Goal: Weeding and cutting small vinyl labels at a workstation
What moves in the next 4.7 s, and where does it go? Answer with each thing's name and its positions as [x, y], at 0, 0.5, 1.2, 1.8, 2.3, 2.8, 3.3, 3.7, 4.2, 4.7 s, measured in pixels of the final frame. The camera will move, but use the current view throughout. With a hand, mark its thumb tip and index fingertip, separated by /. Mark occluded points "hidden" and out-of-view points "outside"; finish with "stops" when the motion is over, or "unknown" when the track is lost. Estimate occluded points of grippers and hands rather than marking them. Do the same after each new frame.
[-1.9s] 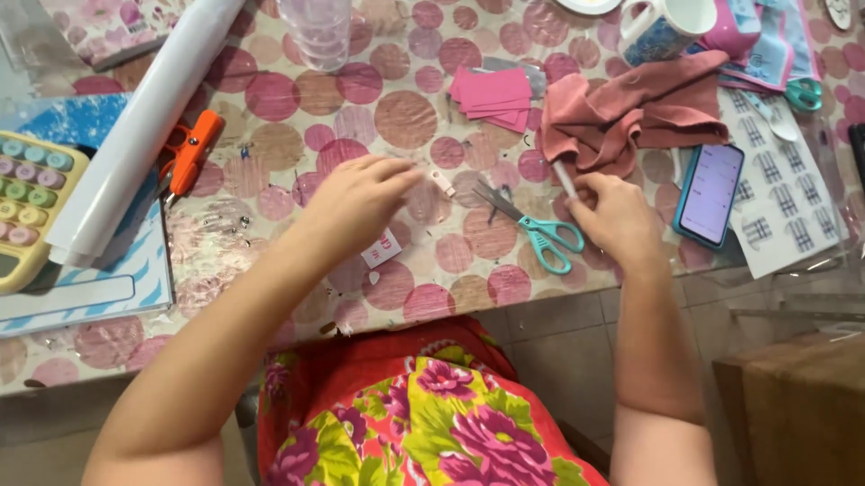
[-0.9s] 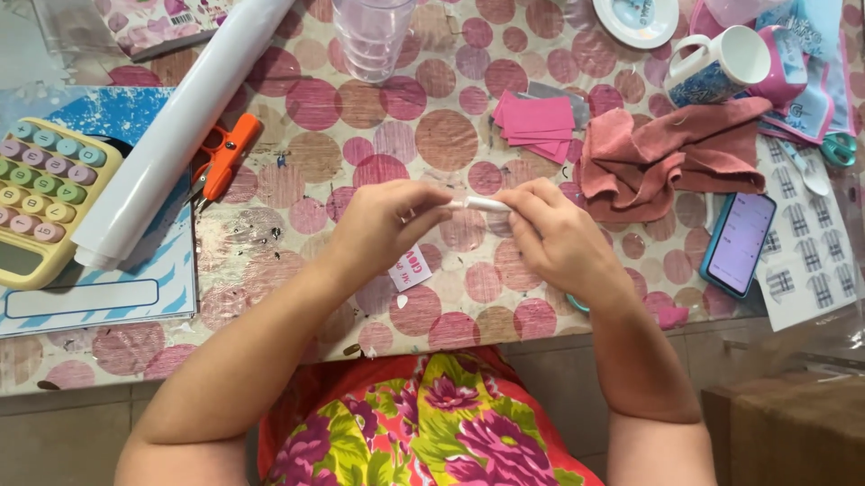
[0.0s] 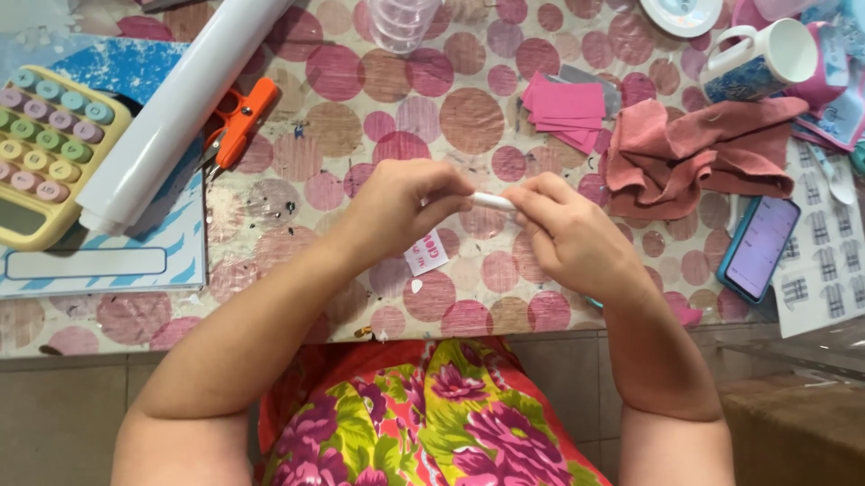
white weeding hook tool: [500, 204] [489, 215] [456, 181] [596, 232] [541, 204] [528, 237] [519, 258] [516, 264] [543, 239] [543, 245]
white label with pink lettering: [423, 248] [419, 230] [421, 217] [438, 221] [436, 223] [433, 237] [434, 239] [434, 240] [433, 240] [417, 241]
small pale pink tool end cap: [466, 197] [455, 206] [420, 157] [669, 212] [612, 196] [592, 243] [575, 274] [571, 285] [600, 255] [597, 267]
left hand: [471, 201]/[470, 196] [412, 272]/[398, 218] [411, 298]/[404, 248] [418, 323]/[426, 265] [430, 322]/[426, 250] [432, 314]/[448, 248] [432, 317]/[445, 246] [432, 318]/[445, 247] [435, 302]/[441, 245] [427, 199]/[411, 205]
right hand: [520, 210]/[500, 192] [469, 221]/[453, 192] [441, 216]/[445, 203] [579, 210]/[551, 190] [481, 212]/[487, 192] [474, 234]/[484, 229] [460, 240]/[473, 237] [458, 242]/[473, 241] [491, 224]/[504, 221] [487, 226]/[500, 223]

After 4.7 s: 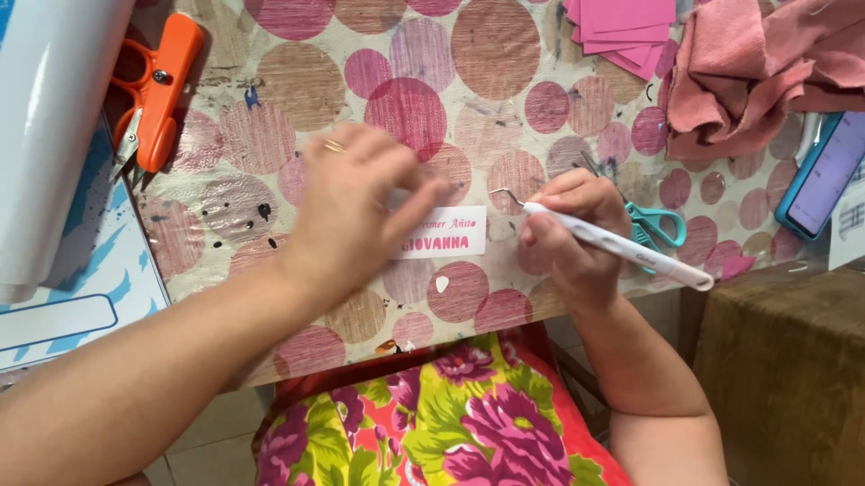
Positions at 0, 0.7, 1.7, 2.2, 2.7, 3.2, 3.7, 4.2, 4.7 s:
white weeding hook tool: [611, 242] [606, 257] [569, 353] [716, 430] [734, 317] [733, 324] [734, 322] [738, 309] hidden
pink vinyl scrap with letter cutouts: [735, 265] [735, 265] [735, 265] [735, 265] [735, 265] [736, 270] [732, 280] [749, 291] [774, 315]
small pale pink tool end cap: [693, 278] [692, 291] [639, 413] [716, 484] [775, 328] [770, 338] [767, 336] [758, 311] hidden
left hand: [454, 194]/[432, 200] [456, 296]/[457, 279] [485, 406]/[430, 383] [479, 355]/[419, 342] [435, 295]/[401, 289] [421, 271]/[390, 275] [422, 271]/[392, 276] [426, 278]/[394, 282] [425, 280]/[393, 280]
right hand: [532, 215]/[551, 212] [524, 226]/[545, 224] [499, 323]/[514, 300] [732, 341]/[711, 338] [720, 284]/[729, 272] [719, 289]/[721, 274] [715, 285]/[716, 279] [740, 287]/[729, 291] [763, 308]/[750, 311]

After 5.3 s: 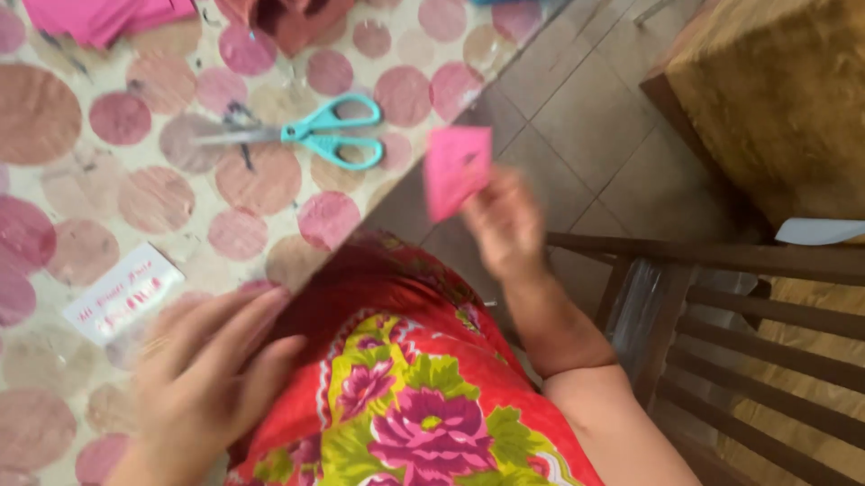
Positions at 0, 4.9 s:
pink vinyl scrap with letter cutouts: [457, 170] [19, 468]
left hand: [293, 342]/[273, 304] outside

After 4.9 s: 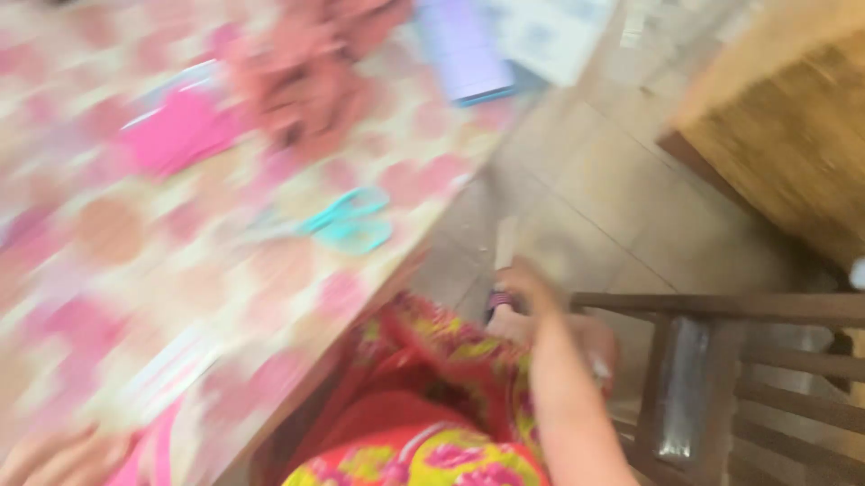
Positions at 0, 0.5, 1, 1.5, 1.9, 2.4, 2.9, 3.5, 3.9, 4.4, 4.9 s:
white weeding hook tool: [504, 257] [383, 280] [365, 281] [397, 381] [450, 418] [420, 381] [399, 323] [407, 282] [393, 293] [384, 297] [381, 299]
pink vinyl scrap with letter cutouts: [146, 452] [147, 437] [179, 375] [304, 392] [352, 423] [338, 360] [327, 310] [312, 316] [311, 311] stops
small pale pink tool end cap: hidden [415, 324] [388, 314] [431, 403] [475, 448] [440, 414] [424, 355] [454, 288] [436, 294] [424, 298] [422, 300]
left hand: outside/[117, 437] [148, 475]/[139, 471] [191, 394]/[176, 395] [309, 409]/[304, 410] [357, 443]/[349, 438] [338, 363]/[320, 359] [318, 310]/[316, 299] [298, 311]/[303, 305] [298, 306]/[301, 302] stops
right hand: [497, 280]/[500, 276] [352, 244]/[357, 239] [325, 247]/[321, 235] [325, 381]/[307, 351] [384, 405]/[375, 381] [354, 357]/[353, 351] [336, 302]/[332, 285] [371, 269]/[369, 275] [343, 298]/[357, 286] [340, 301]/[349, 290] [338, 304]/[346, 292]

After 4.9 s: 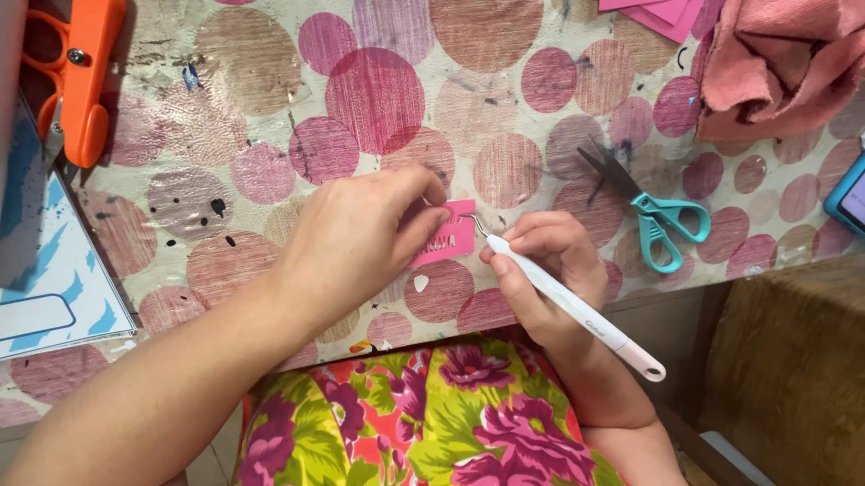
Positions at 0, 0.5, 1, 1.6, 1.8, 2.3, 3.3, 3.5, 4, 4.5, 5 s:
white weeding hook tool: [568, 301] [564, 299] [563, 301] [557, 299] [550, 307] [542, 316] [569, 305] stops
pink vinyl scrap with letter cutouts: [451, 231] [452, 230] [452, 230] [452, 229] [453, 228] [465, 227] [468, 231] [468, 233] [465, 250] [457, 268] [468, 241]
small pale pink tool end cap: [642, 363] [638, 361] [635, 361] [629, 361] [615, 372] [598, 384] [627, 375] [636, 370] stops
left hand: [438, 217]/[437, 206] [439, 214]/[435, 209] [436, 215]/[434, 211] [446, 216]/[435, 205] [452, 218]/[444, 201] [462, 242]/[451, 219] [460, 266]/[474, 251] [460, 269]/[475, 253] [460, 308]/[472, 268] [458, 330]/[474, 287] [451, 275]/[469, 264]
right hand: [497, 259]/[517, 249] [490, 258]/[511, 249] [488, 259]/[509, 249] [488, 254]/[507, 248] [482, 255]/[502, 254] [481, 263]/[502, 261] [511, 255]/[527, 247] [503, 253]/[519, 249] stops

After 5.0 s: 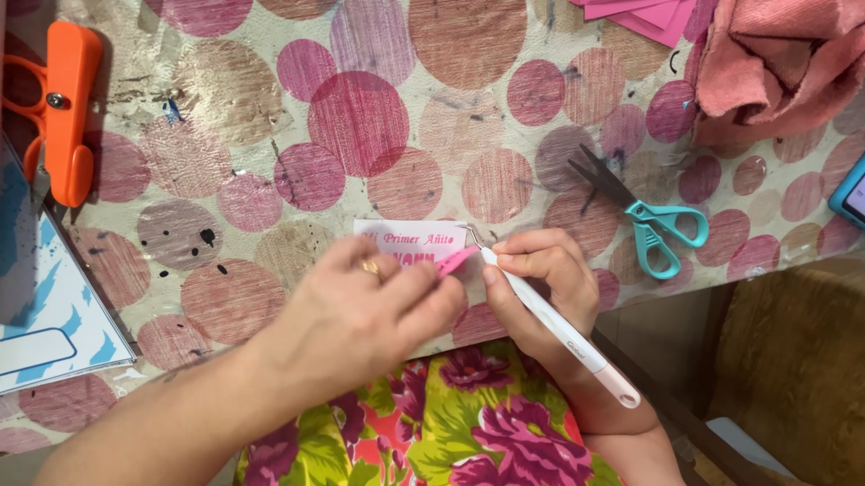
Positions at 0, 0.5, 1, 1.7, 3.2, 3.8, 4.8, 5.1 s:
white weeding hook tool: [554, 320] [571, 347] [482, 318] [471, 349] [559, 323] [559, 325] [841, 365] [797, 273]
white label with pink lettering: [409, 243] [416, 228] [426, 238] [428, 237] [425, 235] [410, 241] [404, 228] [404, 228]
pink vinyl scrap with letter cutouts: [454, 261] [446, 252] [451, 260] [440, 277] [436, 283] [401, 335] [833, 304] [783, 256]
small pale pink tool end cap: [619, 387] [638, 415] [460, 392] [452, 423] [643, 374] [639, 376] [833, 389] [789, 259]
left hand: [439, 295]/[455, 285] [422, 269]/[436, 239] [418, 272]/[428, 257] [417, 281]/[423, 275] [408, 287]/[418, 282] [385, 321]/[399, 324] [427, 324]/[465, 272] [361, 281]/[389, 254]
right hand: [488, 266]/[505, 271] [508, 293]/[527, 292] [459, 261]/[467, 238] [443, 291]/[449, 272] [474, 283]/[500, 283] [474, 282]/[500, 283] [837, 291]/[852, 313] [790, 247]/outside

